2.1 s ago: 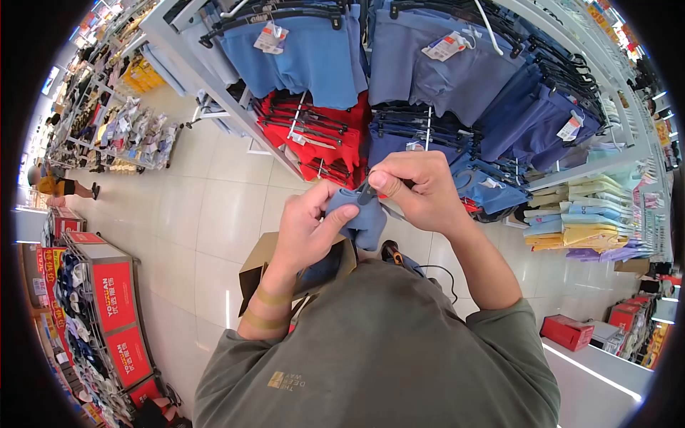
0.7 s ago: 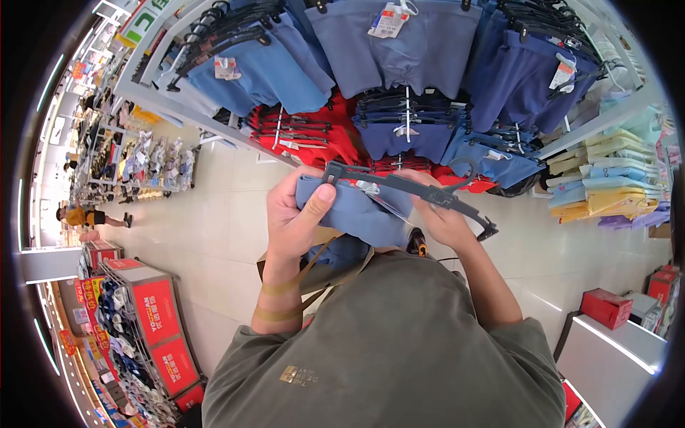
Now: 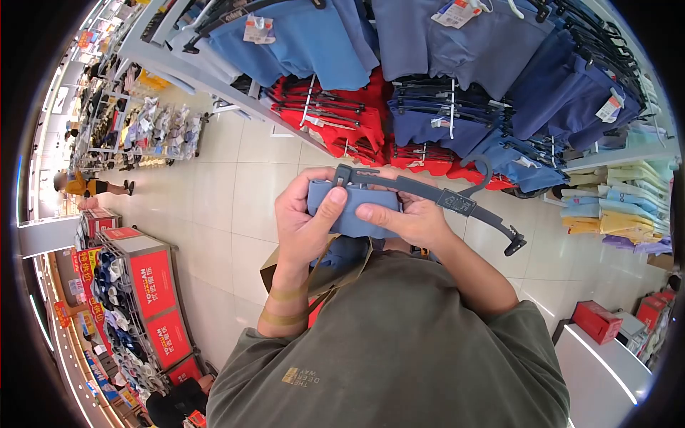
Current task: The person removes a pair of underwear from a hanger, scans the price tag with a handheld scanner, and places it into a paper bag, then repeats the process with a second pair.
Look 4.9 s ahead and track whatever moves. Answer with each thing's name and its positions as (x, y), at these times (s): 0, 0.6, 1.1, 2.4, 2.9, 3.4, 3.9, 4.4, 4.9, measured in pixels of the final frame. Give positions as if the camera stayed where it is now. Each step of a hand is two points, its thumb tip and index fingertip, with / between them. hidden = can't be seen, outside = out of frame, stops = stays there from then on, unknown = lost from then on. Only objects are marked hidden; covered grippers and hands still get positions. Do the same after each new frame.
grey-blue boxer briefs with price tag: (355, 212) (371, 216) (391, 213) (369, 192) (326, 207) (310, 226) (336, 291) (351, 346) (270, 309)
black plastic clip hanger: (452, 200) (471, 207) (454, 177) (337, 139) (249, 194) (278, 211) (291, 276) (316, 326) (241, 291)
brown paper bag: (321, 267) (333, 269) (339, 267) (305, 257) (251, 266) (241, 255) (255, 329) (269, 359) (221, 332)
left hand: (341, 189)/(339, 175) (358, 195)/(352, 184) (352, 188)/(339, 179) (264, 167)/(263, 166) (321, 199)/(316, 168) (295, 221)/(289, 214) (319, 290)/(323, 269) (339, 329)/(341, 321) (254, 297)/(259, 289)
right hand: (360, 213)/(358, 185) (376, 205)/(379, 194) (415, 202)/(406, 190) (445, 155)/(452, 162) (305, 189)/(319, 181) (319, 222)/(324, 204) (332, 276)/(352, 253) (344, 329)/(357, 318) (250, 289)/(259, 276)

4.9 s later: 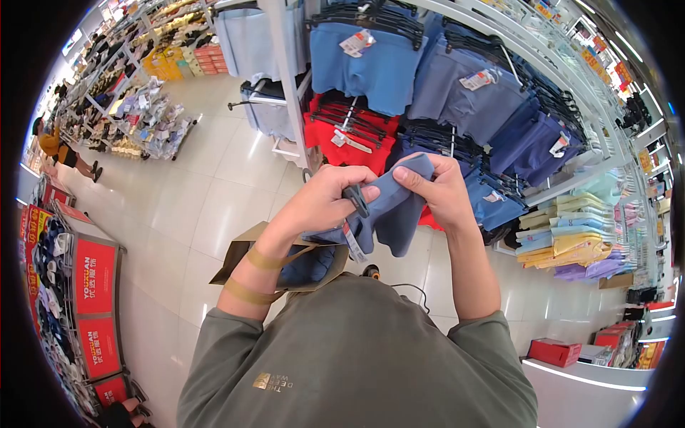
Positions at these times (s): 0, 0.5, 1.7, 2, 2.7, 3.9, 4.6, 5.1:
grey-blue boxer briefs with price tag: (392, 208) (307, 172) (329, 118) (362, 115) (352, 99) (314, 78) (300, 94) (288, 104)
black plastic clip hanger: (353, 197) (278, 174) (304, 102) (348, 96) (300, 77) (342, 43) (300, 63) (301, 71)
brown paper bag: (284, 262) (215, 227) (242, 148) (282, 129) (276, 103) (222, 114) (232, 104) (226, 124)
left hand: (378, 195)/(377, 193) (300, 171)/(303, 166) (315, 102)/(319, 100) (347, 88)/(348, 101) (355, 74)/(354, 80) (267, 50)/(279, 56) (280, 66)/(318, 72) (272, 80)/(307, 81)
right hand: (398, 172)/(395, 172) (311, 129)/(329, 113) (339, 107)/(341, 105) (370, 108)/(371, 106) (359, 89)/(370, 89) (411, 69)/(412, 69) (360, 68)/(361, 74) (365, 76)/(366, 81)

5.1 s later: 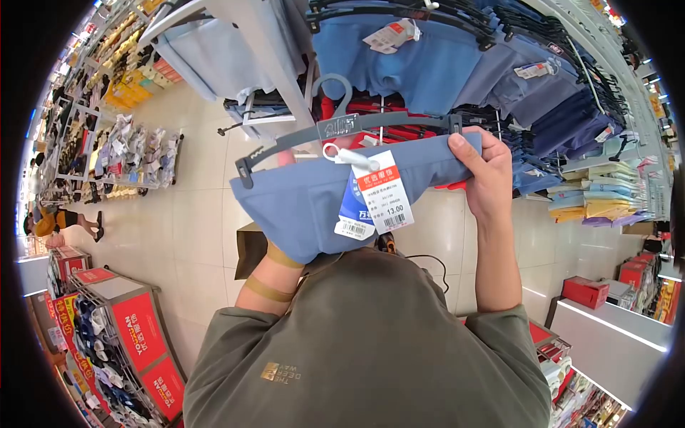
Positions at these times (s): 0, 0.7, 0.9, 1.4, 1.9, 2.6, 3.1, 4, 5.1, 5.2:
grey-blue boxer briefs with price tag: (342, 196) (324, 221) (301, 216) (261, 211) (261, 196) (312, 210) (348, 230) (423, 253) (518, 142) (517, 131)
black plastic clip hanger: (340, 126) (288, 174) (265, 170) (221, 166) (227, 158) (293, 175) (345, 218) (463, 241) (582, 98) (575, 82)
black and orange handheld barcode scanner: (386, 244) (386, 244) (386, 244) (359, 218) (265, 212) (386, 293) (445, 327) (495, 220) stops
brown paper bag: (262, 255) (233, 258) (221, 257) (210, 254) (223, 243) (310, 285) (362, 334) (431, 331) (415, 213) (429, 218)
left hand: (295, 152)/(352, 137) (277, 158)/(332, 142) (253, 157)/(306, 136) (209, 154)/(247, 133) (216, 149)/(248, 130) (298, 173)/(335, 149) (367, 234)/(399, 194) (496, 242)/(509, 228) (486, 187)/(483, 191) (493, 186)/(489, 192)
right hand: (456, 136)/(451, 136) (420, 162)/(403, 149) (400, 196)/(400, 196) (370, 218)/(371, 218) (319, 253)/(325, 234) (384, 311)/(390, 287) (431, 337)/(441, 317) (503, 248)/(500, 246) (604, 131)/(604, 129) (600, 112)/(600, 109)

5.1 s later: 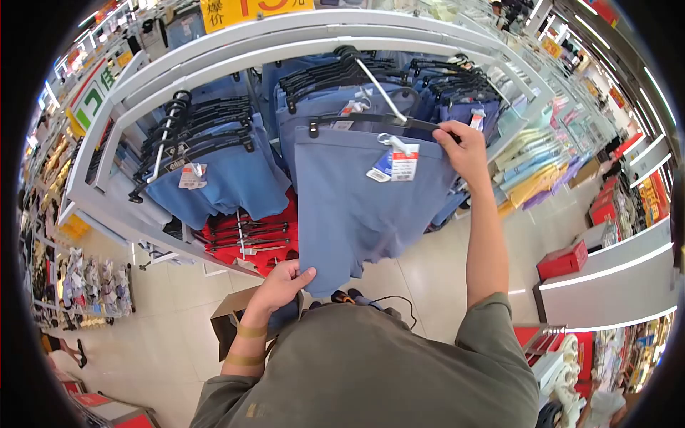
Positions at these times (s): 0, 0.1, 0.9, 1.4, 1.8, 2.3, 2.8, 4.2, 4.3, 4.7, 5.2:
grey-blue boxer briefs with price tag: (364, 198) (361, 186) (347, 144) stops
black plastic clip hanger: (383, 119) (372, 105) (353, 92) stops
grey-blue boxer briefs with price tag: hidden hidden hidden hidden hidden hidden hidden (176, 424) (172, 421) (132, 387) (100, 358)
brown paper bag: (252, 319) (264, 320) (363, 338) (357, 343) (308, 386) (274, 419) outside outside outside outside (127, 415)
left hand: (315, 271)/(321, 273) (324, 266)/(327, 272) (379, 278)/(379, 277) (354, 290)/(356, 291) (288, 329)/(295, 331) (249, 333)/(258, 335) (221, 366)/(229, 366) outside/(162, 423) (161, 422)/(153, 421) (132, 381)/(120, 390) (90, 366)/(86, 364)
right hand: (436, 133)/(440, 129) (424, 113)/(427, 109) (424, 136)/(423, 126) (459, 178)/(457, 180) (353, 312)/(353, 311) (304, 390)/(298, 389) (291, 389)/(283, 387) (161, 407)/(159, 405) (160, 410)/(155, 410) (130, 386)/(128, 386) (87, 330)/(88, 331)

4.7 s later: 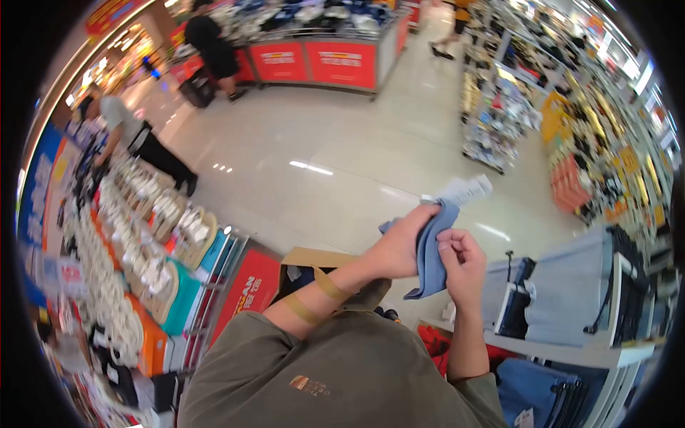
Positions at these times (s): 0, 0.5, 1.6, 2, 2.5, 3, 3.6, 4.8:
grey-blue boxer briefs with price tag: (433, 246) (484, 199) (392, 419) outside outside outside outside (388, 410)
brown paper bag: (326, 278) (404, 176) (361, 362) (322, 417) (372, 383) (423, 349) (415, 347) (387, 327)
left hand: (441, 261)/(439, 210) (484, 169)/(488, 161) (406, 427)/outside outside outside (493, 426)/(501, 414) (536, 420)/(534, 413) (427, 402)/(428, 405)
right hand: (437, 246)/(437, 237) (518, 205)/(514, 195) outside outside outside outside outside (402, 413)/(418, 422)

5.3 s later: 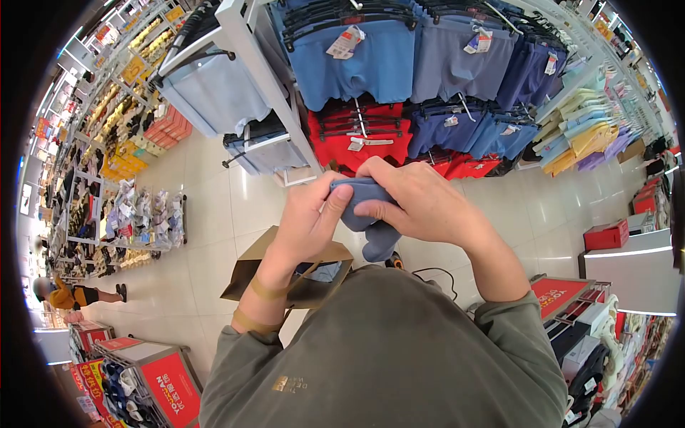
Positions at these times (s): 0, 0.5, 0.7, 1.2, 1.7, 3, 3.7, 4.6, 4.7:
grey-blue boxer briefs with price tag: (369, 214) (416, 219) (431, 214) (442, 197) (401, 169) (522, 137) (570, 153) (552, 231) (555, 228)
black plastic clip hanger: hidden hidden hidden hidden hidden (567, 46) (594, 124) (587, 201) (589, 197)
brown paper bag: (291, 273) (336, 279) (357, 276) (369, 248) (328, 187) (523, 164) (576, 189) (545, 286) (548, 284)
left hand: (354, 190)/(352, 191) (403, 191)/(393, 195) (423, 184)/(415, 187) (437, 197)/(429, 185) (399, 175)/(400, 165) (518, 136)/(508, 133) (570, 152)/(564, 150) (551, 223)/(540, 223) (552, 220)/(541, 218)
right hand: (363, 207)/(372, 183) (414, 202)/(416, 193) (435, 186)/(434, 182) (443, 201)/(447, 193) (409, 181)/(411, 174) (567, 79)/(565, 68) (589, 125)/(585, 123) (565, 209)/(564, 202) (567, 205)/(563, 197)

